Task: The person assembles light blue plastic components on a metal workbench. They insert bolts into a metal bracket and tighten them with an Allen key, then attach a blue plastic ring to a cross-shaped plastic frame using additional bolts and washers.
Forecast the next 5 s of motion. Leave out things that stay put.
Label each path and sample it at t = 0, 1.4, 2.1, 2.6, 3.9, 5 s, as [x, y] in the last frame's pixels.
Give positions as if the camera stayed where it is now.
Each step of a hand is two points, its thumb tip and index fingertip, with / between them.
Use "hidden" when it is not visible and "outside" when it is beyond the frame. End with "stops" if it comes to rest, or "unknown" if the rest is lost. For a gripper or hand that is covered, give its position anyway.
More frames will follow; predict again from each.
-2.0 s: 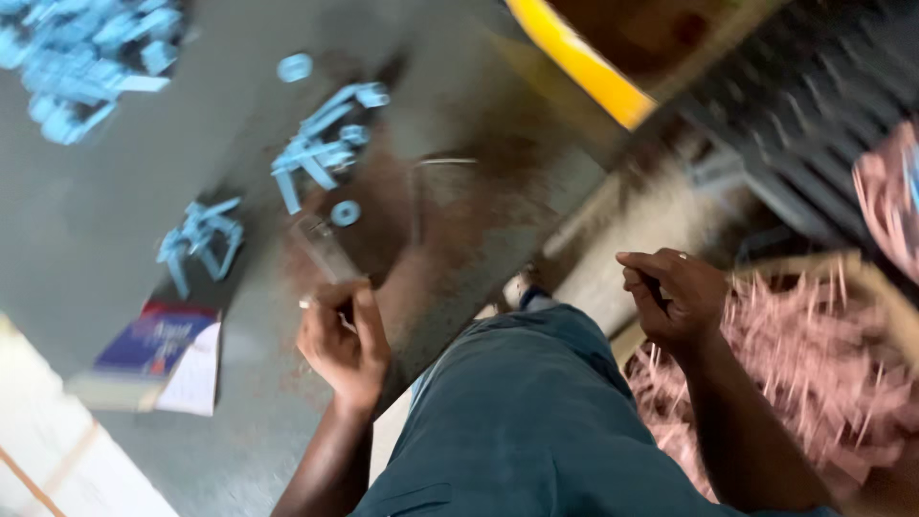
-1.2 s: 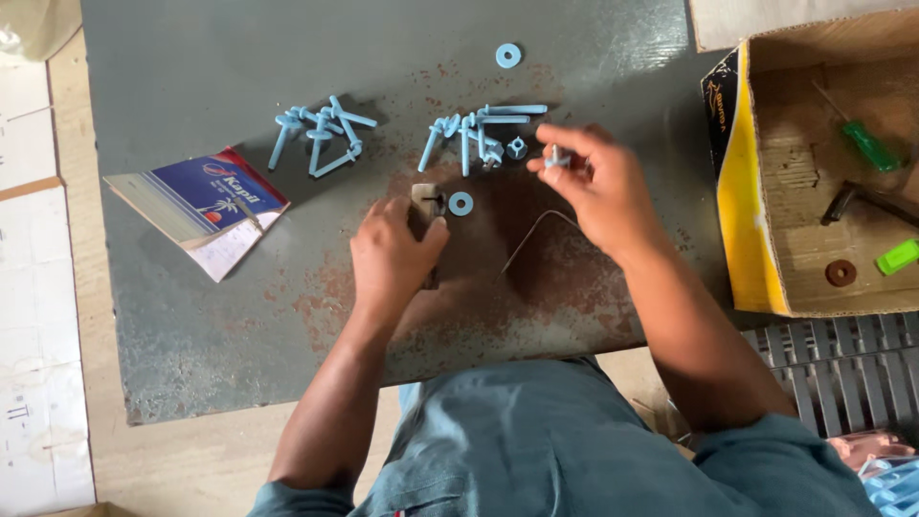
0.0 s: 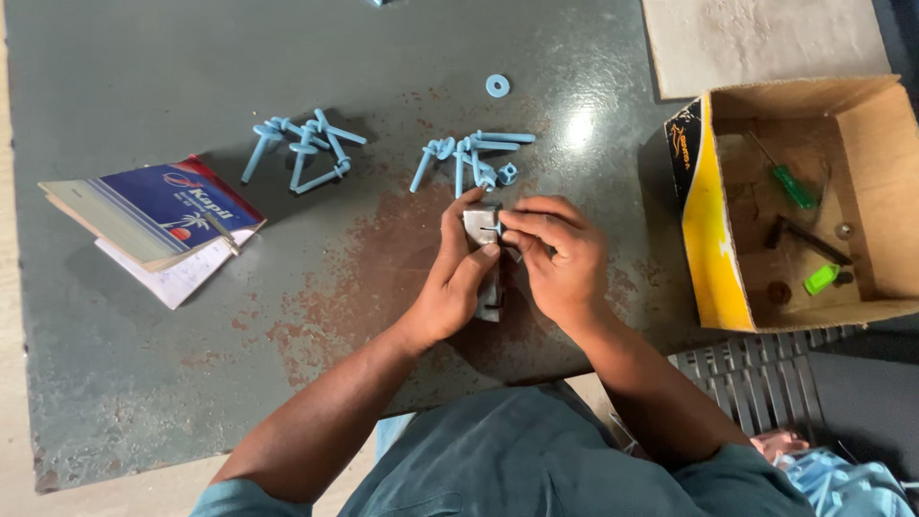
metal block with three holes: [484, 261] [424, 252] [449, 251] [459, 252] [483, 263] [476, 281]
silver Allen key: hidden hidden [553, 252] [524, 274] [532, 312] [522, 210]
light blue plastic nut: [497, 227] [435, 216] hidden hidden hidden hidden
small threaded metal pin: [488, 227] hidden [474, 227] [483, 235] [506, 261] hidden
left hand: [489, 249]/[478, 193] [423, 209]/[422, 189] [459, 229]/[464, 212] [479, 248]/[471, 225] [516, 276]/[487, 254] [509, 271]/[493, 274]
right hand: [511, 227]/[503, 209] [620, 406]/[607, 347] [580, 287]/[598, 290] [534, 302]/[555, 305] [541, 361]/[524, 381] [563, 182]/[544, 175]

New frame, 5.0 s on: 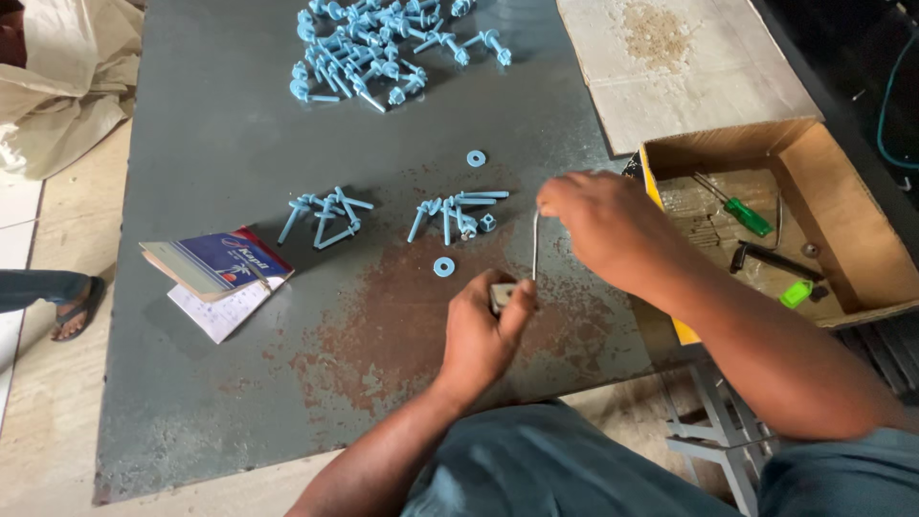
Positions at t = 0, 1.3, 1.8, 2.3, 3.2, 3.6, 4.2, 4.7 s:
metal block with three holes: [503, 299] [481, 288] [489, 301] [486, 309] [485, 315] [480, 321] [475, 321] [463, 316]
silver Allen key: [536, 241] [516, 293] [537, 286] [529, 302] [533, 312] [529, 271] [511, 321] [524, 327]
small threaded metal pin: hidden [499, 252] [509, 266] [503, 270] [507, 279] [500, 282] [498, 280] [480, 274]
left hand: [528, 285]/[516, 297] [485, 222]/[489, 233] [498, 239]/[498, 251] [490, 241]/[495, 252] [496, 250]/[496, 262] [488, 253]/[491, 266] [482, 254]/[485, 268] [463, 249]/[464, 260]
right hand: [560, 208]/[546, 204] [537, 336]/[546, 340] [574, 307]/[577, 316] [556, 326]/[555, 330] [560, 340]/[548, 335] [553, 282]/[550, 283] [534, 350]/[540, 350] [535, 340]/[537, 337]

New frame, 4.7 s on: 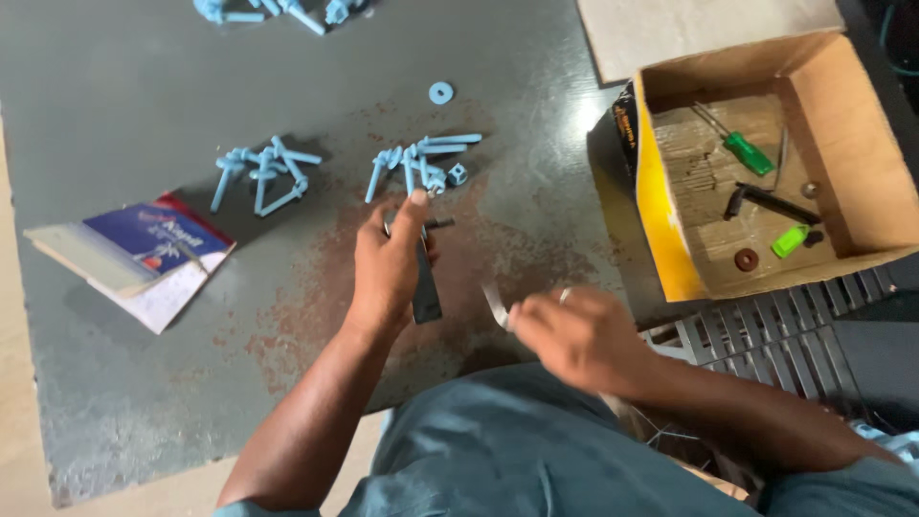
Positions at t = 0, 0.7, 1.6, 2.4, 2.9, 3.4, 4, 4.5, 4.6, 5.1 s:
metal block with three holes: [424, 276] [448, 258] [439, 315] [404, 313] [400, 309] [405, 312] [395, 308] [403, 306] [397, 292] [415, 338]
silver Allen key: [494, 302] [490, 222] [475, 253] [475, 253] [475, 253] [475, 253] [486, 280] [490, 327] [483, 325] [453, 326]
light blue plastic nut: hidden hidden [444, 299] [450, 227] [453, 187] stops
light blue plastic nut: [434, 180] [434, 180] [434, 180] [408, 179] [338, 276] [330, 282] [348, 273] hidden hidden hidden
small threaded metal pin: [441, 223] [488, 255] hidden hidden hidden hidden hidden hidden hidden hidden
small threaded metal pin: hidden hidden hidden hidden [404, 262] [379, 274] [403, 275] [421, 275] [425, 280] [436, 325]
left hand: [415, 195]/[421, 205] [472, 244]/[464, 240] [433, 275]/[440, 280] [369, 255]/[395, 260] [361, 250]/[389, 251] [365, 250]/[389, 246] [373, 241]/[398, 253] [405, 261]/[410, 264] [408, 269]/[412, 268] [436, 339]/[428, 320]
right hand: [508, 309]/[511, 306] [494, 258]/[500, 256] [450, 309]/[451, 283] [434, 186]/[429, 162] [411, 273]/[405, 256] [382, 279]/[370, 263] [506, 365]/[516, 309] [537, 334]/[542, 330] [533, 329]/[539, 325] [508, 318]/[515, 314]

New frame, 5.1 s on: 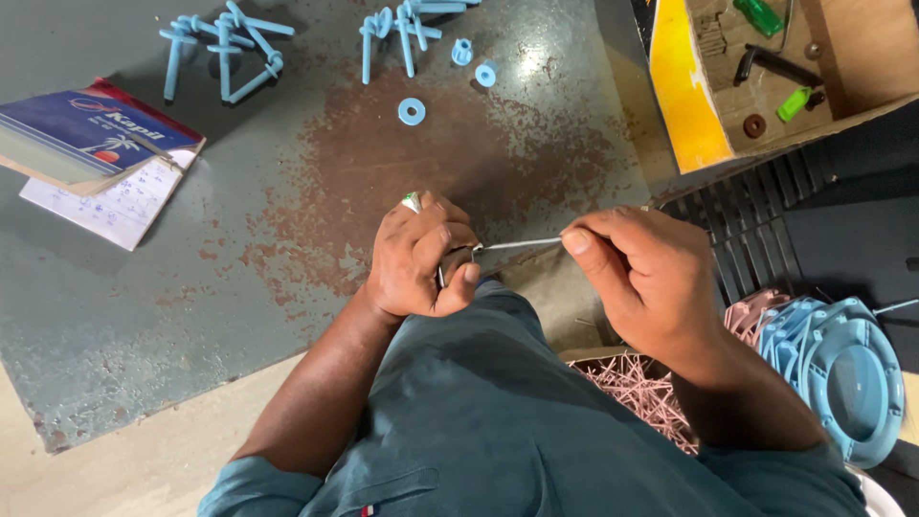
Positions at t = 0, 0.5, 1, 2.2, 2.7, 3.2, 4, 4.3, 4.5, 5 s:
metal block with three holes: [454, 263] [457, 266] [464, 262] [503, 235] [488, 211] [497, 232] [486, 217] [459, 207] [473, 240] [452, 221]
silver Allen key: [524, 243] [515, 242] [510, 241] [524, 220] [543, 175] [569, 115] [526, 130] [506, 217] [529, 137] [504, 99]
light blue plastic nut: hidden hidden hidden [514, 208] hidden hidden [506, 171] [468, 152] stops
small threaded metal pin: [477, 248] [478, 248] [488, 239] [526, 204] [512, 171] [515, 185] [523, 171] [484, 152] [512, 193] [482, 168]
left hand: [477, 264]/[467, 243] [479, 263]/[469, 242] [489, 249]/[480, 230] [492, 177]/[498, 188] [488, 138]/[483, 154] [495, 148]/[500, 170] [494, 146]/[501, 154] [459, 122]/[474, 134] [486, 154]/[493, 153] [455, 137]/[469, 155]
right hand: [571, 234]/[576, 231] [558, 233]/[566, 229] [536, 237]/[564, 253] [526, 247]/[517, 237] [601, 251]/[596, 249] [562, 58]/[579, 60] [545, 127]/[518, 114] [520, 268]/[520, 269] [535, 86]/[533, 92] [551, 94]/[545, 93]

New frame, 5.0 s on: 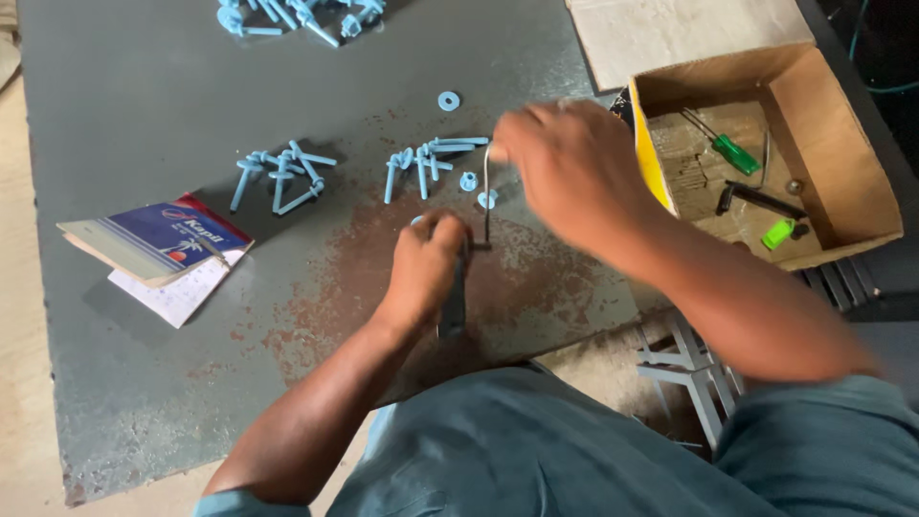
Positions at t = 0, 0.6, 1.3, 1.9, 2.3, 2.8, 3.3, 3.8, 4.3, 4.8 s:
metal block with three holes: [454, 292] [451, 275] [444, 276] [414, 257] [410, 264] [471, 263] [466, 295] [429, 306] [415, 266] [389, 273]
silver Allen key: [487, 194] [486, 283] [483, 192] [461, 266] [473, 232] [479, 243] stops
light blue plastic nut: [468, 234] [465, 236] [443, 226] [424, 218] [419, 229] [468, 250] [461, 266] [443, 276] [432, 183] [432, 183]
light blue plastic nut: [468, 181] [468, 181] [468, 181] [468, 181] [468, 181] [468, 181] [468, 181] [468, 181] [478, 181] [513, 160]
light blue plastic bolt: [389, 180] [389, 180] [389, 180] [389, 180] [389, 180] [389, 180] [389, 180] [389, 180] [389, 180] [422, 165]
small threaded metal pin: [481, 247] [482, 236] [471, 240] [447, 220] [445, 230] [475, 264] hidden hidden hidden hidden
left hand: [458, 222]/[471, 236] [458, 210]/[471, 223] [450, 216]/[460, 229] [418, 196]/[434, 205] [414, 205]/[429, 219] [448, 239]/[454, 245] [445, 248]/[457, 267] [435, 253]/[435, 275] [453, 224]/[429, 215] [438, 171]/[429, 152]
right hand: [531, 190]/[526, 189] [502, 320]/[508, 317] [523, 173]/[518, 176] [480, 321]/[498, 310] [503, 270]/[508, 266] [489, 274]/[494, 271] [632, 186]/[654, 167] [458, 293]/[458, 271] [482, 173]/[477, 155] [510, 167]/[510, 153]

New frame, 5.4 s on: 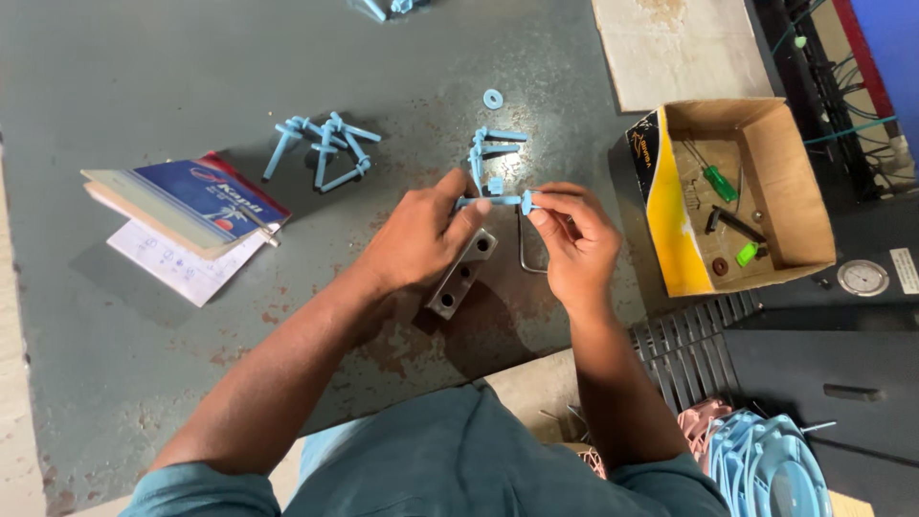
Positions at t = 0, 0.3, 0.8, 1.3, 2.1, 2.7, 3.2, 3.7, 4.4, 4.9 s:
light blue plastic nut: [516, 203] [516, 203] [516, 203] [516, 203] [516, 203] [516, 203] [516, 203] [501, 219] [524, 259] [529, 274]
light blue plastic nut: [527, 203] [521, 201] [515, 198] [428, 81] outside hidden hidden hidden hidden hidden
light blue plastic bolt: [495, 201] [497, 204] [511, 199] [426, 78] [414, 23] [414, 23] [414, 23] hidden hidden hidden
light blue plastic bolt: [501, 135] [501, 135] [501, 135] [501, 135] [474, 97] [511, 82] [517, 147] [407, 167] [498, 251] [498, 267]
light blue plastic washer: [492, 99] [492, 99] [492, 99] [492, 99] [506, 84] [533, 92] hidden hidden [468, 250] [472, 255]
left hand: [480, 206]/[459, 206] [477, 201]/[470, 194] [478, 194]/[471, 191] [405, 73]/[396, 66] [444, 103]/[429, 94] [471, 85]/[456, 74] [481, 126]/[483, 146] [379, 175]/[376, 176] [480, 259]/[471, 245] [485, 268]/[480, 257]
right hand: [535, 210]/[539, 197] [526, 214]/[530, 199] [542, 222]/[545, 180] [534, 219]/[528, 190] [503, 90]/[502, 69] [526, 106]/[534, 78] [487, 156]/[498, 116] [500, 221]/[495, 209] [522, 270]/[535, 253] [529, 281]/[519, 285]

